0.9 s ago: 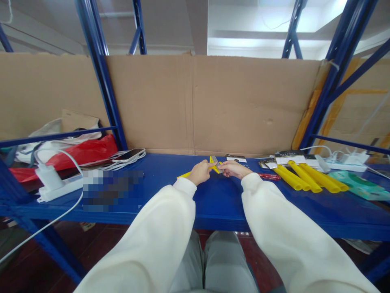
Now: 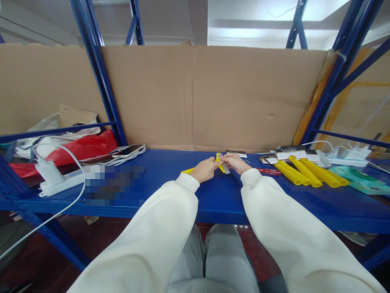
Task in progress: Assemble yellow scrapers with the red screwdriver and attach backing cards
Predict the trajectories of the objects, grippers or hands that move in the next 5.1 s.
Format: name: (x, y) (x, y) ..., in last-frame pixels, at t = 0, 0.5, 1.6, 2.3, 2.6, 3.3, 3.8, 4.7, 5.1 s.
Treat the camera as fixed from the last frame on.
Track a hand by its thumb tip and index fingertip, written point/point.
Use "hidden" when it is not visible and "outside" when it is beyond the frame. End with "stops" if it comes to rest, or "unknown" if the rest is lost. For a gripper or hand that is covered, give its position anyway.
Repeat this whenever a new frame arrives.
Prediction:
yellow scraper clamp plate: hidden hidden (225, 161) (225, 161) (224, 161) (223, 160) (221, 157) (228, 149) (225, 153)
right hand: (217, 157)/(222, 160) (217, 155)/(223, 159) (225, 163)/(229, 161) (228, 161)/(226, 161) (225, 161)/(224, 160) (223, 161)/(222, 161) (225, 159)/(225, 158) (225, 145)/(226, 144) (222, 151)/(224, 151)

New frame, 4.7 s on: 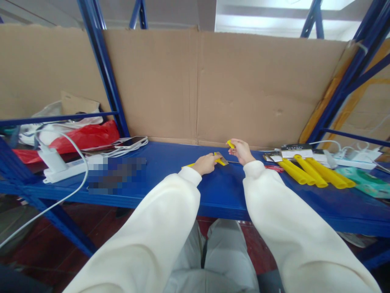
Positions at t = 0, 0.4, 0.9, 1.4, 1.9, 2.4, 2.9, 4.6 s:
yellow scraper clamp plate: (232, 145) (229, 149) (223, 151) (220, 157) (222, 160) (221, 158) (221, 161) (221, 162)
left hand: (215, 162)/(222, 156) (214, 162)/(221, 154) (214, 163)/(218, 150) (214, 164)/(217, 148) (215, 163)/(221, 150) (215, 162)/(218, 156) (214, 164)/(217, 159) (216, 166)/(219, 160)
right hand: (228, 140)/(230, 139) (225, 146)/(227, 146) (219, 150)/(223, 150) (214, 154)/(223, 157) (216, 156)/(221, 156) (220, 154)/(221, 153) (254, 154)/(253, 153) unknown

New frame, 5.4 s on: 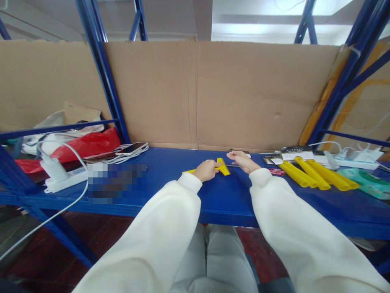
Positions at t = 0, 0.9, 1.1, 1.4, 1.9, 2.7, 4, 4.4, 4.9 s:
yellow scraper body: (205, 170) (206, 169) (205, 169) (206, 169) (206, 169) (205, 167) (200, 160) (202, 168) (205, 170)
yellow scraper clamp plate: (224, 167) (224, 165) (224, 167) (225, 167) (225, 168) (222, 160) (204, 141) (208, 152) (213, 154)
left hand: (217, 170)/(221, 164) (217, 168)/(223, 163) (217, 170)/(223, 165) (218, 170)/(226, 165) (218, 170)/(225, 167) (216, 165)/(221, 160) (207, 149)/(208, 148) (212, 160)/(211, 157) (214, 162)/(214, 160)
right hand: (226, 155)/(228, 156) (223, 156)/(226, 157) (221, 158)/(224, 160) (222, 160)/(224, 161) (223, 161)/(224, 161) (221, 159)/(224, 157) (255, 161)/(251, 160) (256, 160)/(255, 160) (252, 161)/(252, 159)

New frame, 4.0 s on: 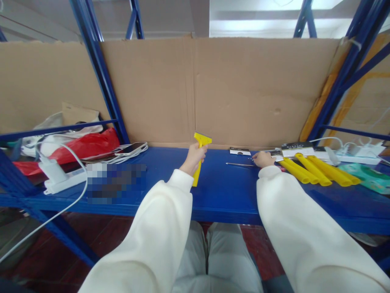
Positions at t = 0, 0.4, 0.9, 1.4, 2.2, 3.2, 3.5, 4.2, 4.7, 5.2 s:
yellow scraper body: (199, 159) (202, 166) (205, 168) (204, 168) (204, 170) (204, 170) (197, 166) stops
yellow scraper clamp plate: (203, 139) (207, 150) (212, 152) (211, 153) (212, 154) (214, 153) (202, 151) (200, 154) stops
red screwdriver: (253, 166) (253, 166) (253, 166) (253, 166) (253, 166) (253, 166) (253, 166) (248, 163) (245, 161) (241, 161)
left hand: (206, 147)/(207, 146) (211, 158)/(210, 155) (213, 160)/(214, 158) (212, 162)/(213, 159) (216, 162)/(214, 160) (216, 161)/(216, 160) (205, 158)/(206, 156) (204, 160)/(205, 158) (204, 162)/(207, 160) (204, 163)/(207, 160)
right hand: (255, 158)/(251, 158) (256, 158)/(255, 157) (252, 159)/(252, 157) (246, 161)/(245, 161) (218, 157)/(219, 160) (218, 158)/(218, 154) (237, 154)/(234, 150) unknown

